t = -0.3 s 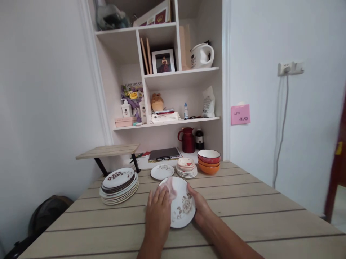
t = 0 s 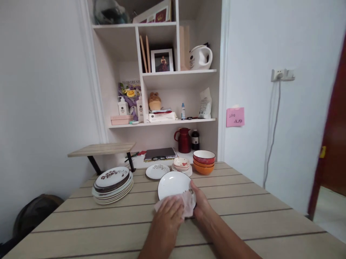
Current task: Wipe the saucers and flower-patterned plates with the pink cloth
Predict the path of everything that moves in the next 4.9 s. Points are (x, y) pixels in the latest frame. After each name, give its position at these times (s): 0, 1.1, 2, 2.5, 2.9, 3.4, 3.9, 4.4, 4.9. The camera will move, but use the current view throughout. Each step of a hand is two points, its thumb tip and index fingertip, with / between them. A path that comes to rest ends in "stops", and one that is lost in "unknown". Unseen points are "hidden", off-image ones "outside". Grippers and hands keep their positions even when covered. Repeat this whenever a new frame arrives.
white plate with brown flower pattern: (176, 191) (178, 201) (164, 224) (170, 207) (169, 211) (161, 222) (169, 207) (176, 200) (171, 208)
pink cloth: (181, 202) (172, 199) (177, 216) (173, 203) (158, 199) (173, 206) (177, 207) (167, 205) (158, 199)
left hand: (182, 218)/(186, 208) (158, 209)/(166, 193) (178, 222)/(179, 208) (174, 218)/(175, 205) (162, 209)/(161, 198) (173, 213)/(173, 202) (177, 218)/(178, 204) (168, 215)/(168, 203) (161, 209)/(162, 198)
right hand: (188, 181)/(175, 186) (184, 183)/(175, 189) (171, 194)/(167, 198) (179, 186)/(170, 192) (176, 188)/(168, 193) (170, 192)/(164, 197) (177, 188)/(169, 194) (184, 186)/(176, 189) (177, 189)/(170, 192)

